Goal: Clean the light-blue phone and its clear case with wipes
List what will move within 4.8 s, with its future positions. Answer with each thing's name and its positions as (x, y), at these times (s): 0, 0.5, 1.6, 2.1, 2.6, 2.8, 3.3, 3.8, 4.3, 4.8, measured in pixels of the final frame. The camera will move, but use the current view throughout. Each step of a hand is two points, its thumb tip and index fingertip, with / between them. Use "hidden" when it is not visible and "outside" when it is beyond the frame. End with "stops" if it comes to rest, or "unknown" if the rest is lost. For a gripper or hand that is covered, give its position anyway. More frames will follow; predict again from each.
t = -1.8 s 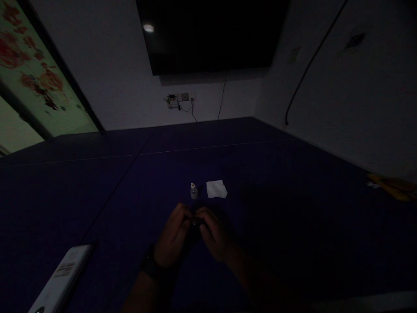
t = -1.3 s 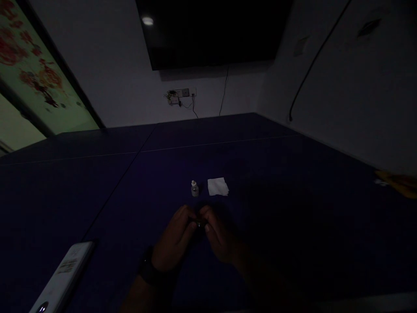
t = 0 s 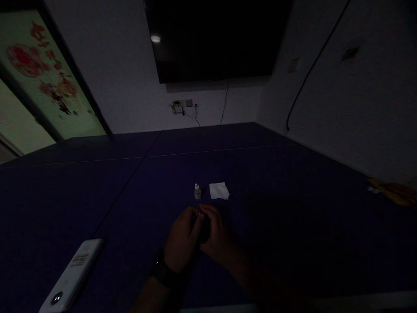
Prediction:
light-blue phone: (203, 224) hidden hidden hidden (212, 224) (215, 215) (219, 220) (218, 227) (217, 231) (216, 230)
clear phone case: (201, 217) hidden hidden hidden (202, 213) (198, 211) (189, 217) (189, 228) stops
left hand: (202, 215)/(202, 220) (201, 216)/(203, 226) (207, 208)/(207, 216) (207, 207)/(203, 213) (197, 200)/(195, 206) (200, 202)/(200, 195) (187, 195)/(185, 202) (183, 209)/(183, 209) (181, 215)/(182, 214) (181, 214)/(182, 213)
right hand: (198, 231)/(200, 210) (203, 224)/(203, 215) (208, 217)/(210, 209) (206, 214)/(205, 214) (199, 229)/(214, 217) (207, 221)/(216, 206) (227, 193)/(220, 192) (213, 200)/(210, 205) (213, 208)/(213, 210) (213, 209)/(216, 210)

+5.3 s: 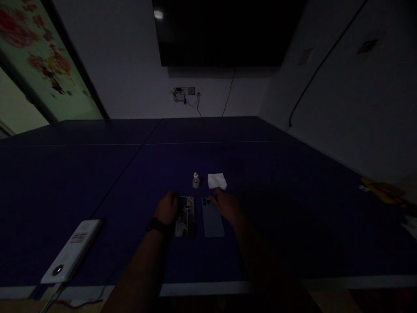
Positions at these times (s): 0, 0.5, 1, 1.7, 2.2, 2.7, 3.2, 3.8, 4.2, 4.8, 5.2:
clear phone case: (186, 217) (186, 217) (186, 217) (188, 209) (180, 202) (195, 206) (191, 208) (191, 215) stops
white wipe: (217, 181) (217, 181) (217, 181) (218, 180) (231, 177) (223, 181) (218, 180) (194, 188) (193, 190) (196, 186) (196, 186)
left hand: (176, 196)/(177, 197) (168, 193)/(172, 192) (170, 194)/(171, 197) (195, 222)/(180, 208) (185, 207)/(187, 197) (188, 197)/(194, 197) (183, 192)/(195, 191) (185, 194)/(197, 192) (185, 195)/(198, 194) (185, 194)/(197, 191) (184, 194)/(197, 190)
right hand: (210, 197)/(214, 197) (228, 178)/(227, 179) (221, 178)/(225, 175) (221, 176)/(223, 174) (232, 179)/(234, 176) (223, 180)/(225, 176) (223, 182)/(219, 176) (203, 203)/(188, 192) (202, 205)/(187, 197) (205, 199)/(192, 187) (205, 200)/(192, 188)

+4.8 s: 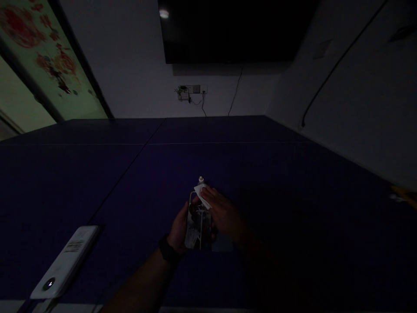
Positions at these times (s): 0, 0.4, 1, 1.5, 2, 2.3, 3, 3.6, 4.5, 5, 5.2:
white wipe: (203, 196) (203, 195) (206, 197) (203, 195) (202, 199) (202, 199) (218, 196) (217, 196) (194, 201) (196, 201) (192, 203)
left hand: (189, 201)/(203, 197) (189, 201)/(202, 197) (187, 201)/(204, 200) (189, 202)/(204, 198) (188, 202)/(205, 204) (187, 201)/(205, 204) (188, 201)/(200, 197) (190, 198)/(203, 199) (186, 199)/(194, 193) (183, 199)/(190, 189) (183, 199)/(189, 190)
right hand: (212, 208)/(198, 194) (211, 209)/(198, 195) (211, 211)/(196, 200) (213, 208)/(199, 194) (210, 213)/(195, 202) (210, 212)/(195, 200) (223, 191)/(217, 195) (221, 190)/(216, 192) (197, 216)/(182, 206) (200, 210)/(189, 196) (195, 216)/(180, 205)

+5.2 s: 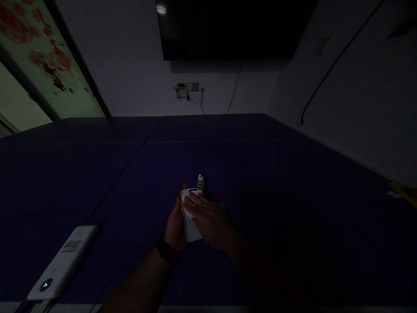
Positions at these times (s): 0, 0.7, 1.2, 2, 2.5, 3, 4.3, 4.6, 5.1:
white wipe: (191, 202) (195, 203) (196, 199) (203, 204) (193, 205) (211, 195) (220, 190) stops
left hand: (182, 198)/(189, 189) (184, 198)/(191, 190) (186, 198)/(194, 191) (185, 197)/(194, 189) (185, 197)/(193, 189) (189, 197)/(196, 192) (192, 207)/(188, 199) (198, 188)/(197, 184) (203, 179)/(201, 176)
right hand: (194, 215)/(179, 203) (193, 217)/(180, 209) (199, 213)/(186, 204) (208, 208)/(195, 196) (202, 216)/(186, 207) (215, 195)/(210, 190) (228, 182)/(228, 178) (230, 177)/(233, 173) (233, 176)/(235, 173)

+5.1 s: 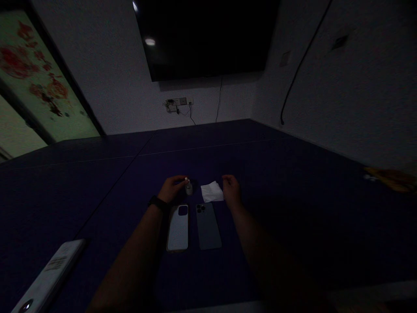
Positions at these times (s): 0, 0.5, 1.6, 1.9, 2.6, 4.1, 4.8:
clear phone case: (178, 227) (178, 227) (178, 227) (178, 227) (178, 227) (178, 227) (175, 215)
small dropper bottle: (188, 186) (182, 169) (211, 175) (212, 177) (206, 178) (188, 185) (188, 185)
left hand: (189, 181)/(189, 179) (184, 169)/(184, 168) (212, 173)/(210, 176) (215, 176)/(211, 179) (207, 177)/(204, 180) (179, 185)/(175, 184) (167, 201)/(171, 207)

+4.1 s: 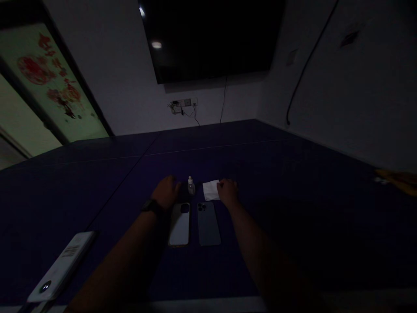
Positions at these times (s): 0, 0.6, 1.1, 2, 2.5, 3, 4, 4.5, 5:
clear phone case: (179, 223) (177, 213) (181, 227) (184, 226) (181, 224) (184, 224) (182, 221) (183, 223) (181, 219)
white wipe: (212, 190) (212, 185) (201, 191) (180, 204) (179, 208) (181, 203) (180, 208) (180, 204) (191, 192)
left hand: (181, 184)/(178, 184) (169, 198)/(173, 205) (184, 202)/(195, 207) (181, 201)/(197, 201) (179, 200)/(191, 199) (179, 200)/(191, 195) stops
right hand: (217, 180)/(219, 178) (220, 179)/(218, 178) (209, 188)/(206, 188) (187, 216)/(174, 206) (187, 216)/(173, 209) (190, 212)/(175, 202) (186, 218)/(174, 209) (187, 214)/(174, 204) (198, 196)/(191, 186)

